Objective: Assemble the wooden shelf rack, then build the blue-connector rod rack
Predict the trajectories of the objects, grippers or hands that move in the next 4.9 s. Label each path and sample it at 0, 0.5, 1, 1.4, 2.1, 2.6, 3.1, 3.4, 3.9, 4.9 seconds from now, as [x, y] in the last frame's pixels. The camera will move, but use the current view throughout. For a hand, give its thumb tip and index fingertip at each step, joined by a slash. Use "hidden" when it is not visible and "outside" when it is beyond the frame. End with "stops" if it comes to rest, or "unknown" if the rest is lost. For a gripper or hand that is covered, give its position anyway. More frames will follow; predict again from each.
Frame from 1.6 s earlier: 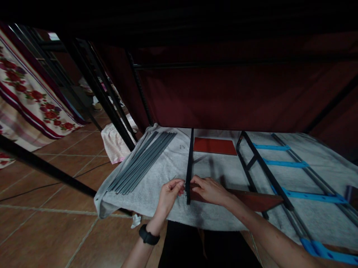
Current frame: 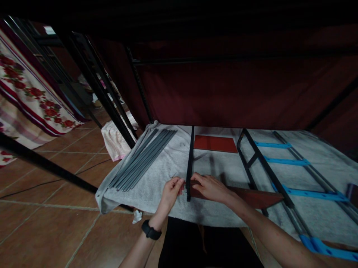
left hand: [184, 179]/[183, 185] [185, 181]/[184, 183] [185, 180]/[184, 181] [184, 179]/[184, 182] [184, 177]/[183, 188] [184, 179]/[183, 186] [170, 179]/[172, 179] [169, 180]/[170, 177] [175, 181]/[173, 186] [279, 200]/[282, 188]
right hand: [196, 187]/[191, 182] [196, 187]/[191, 183] [196, 187]/[191, 183] [195, 186]/[191, 183] [195, 187]/[191, 183] [195, 187]/[191, 183] [196, 190]/[191, 183] [209, 197]/[200, 186] [221, 220]/[209, 213] [319, 208]/[306, 202]

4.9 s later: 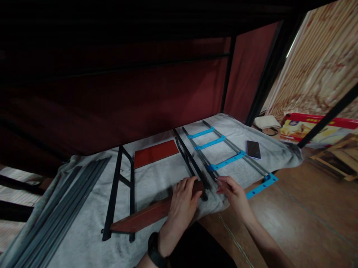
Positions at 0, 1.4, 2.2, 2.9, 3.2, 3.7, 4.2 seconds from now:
small metal screw: [217, 179] [209, 176] stops
left hand: [198, 193]/[198, 181] [210, 189]/[207, 172] [207, 188]/[205, 173] [206, 187]/[201, 171] [207, 186]/[204, 174] [209, 185]/[202, 173] [208, 187]/[200, 174]
right hand: [219, 184]/[215, 182] [215, 177]/[207, 178] [213, 178]/[207, 177] [213, 177]/[207, 178] [213, 178]/[208, 177] [213, 178]/[206, 178] [211, 177]/[209, 179]

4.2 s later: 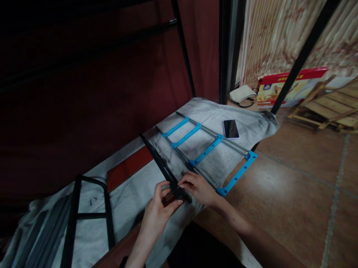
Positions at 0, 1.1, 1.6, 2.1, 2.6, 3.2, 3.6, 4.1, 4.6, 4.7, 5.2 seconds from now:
left hand: [180, 199]/[170, 185] [173, 197]/[174, 195] [171, 201]/[177, 183] [171, 202]/[176, 184] [169, 204]/[176, 188] [179, 209]/[175, 188] [178, 208]/[175, 190] [178, 208]/[175, 190] [178, 207]/[174, 188] [178, 207]/[174, 187] [178, 206]/[171, 183]
right hand: [181, 185]/[179, 189] [176, 184]/[177, 187] [176, 182]/[182, 189] [174, 188]/[182, 195] [174, 189]/[177, 188] [173, 192]/[179, 193] [173, 192]/[179, 193] [174, 187]/[181, 194] [174, 190]/[178, 192] [173, 192]/[179, 195] [176, 187]/[179, 193]

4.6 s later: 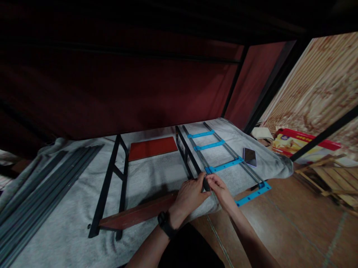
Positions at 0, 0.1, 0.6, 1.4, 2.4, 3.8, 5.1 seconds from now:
left hand: [209, 193]/[207, 177] [209, 193]/[206, 177] [209, 192]/[205, 173] [209, 194]/[203, 171] unknown

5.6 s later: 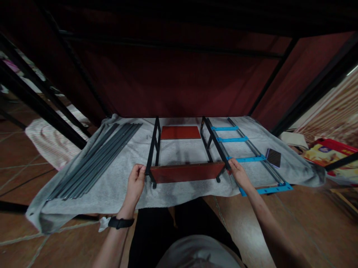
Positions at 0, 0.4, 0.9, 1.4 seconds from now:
left hand: [146, 167]/[146, 171] [148, 182]/[148, 181] [154, 190]/[155, 190] [142, 166]/[146, 172]

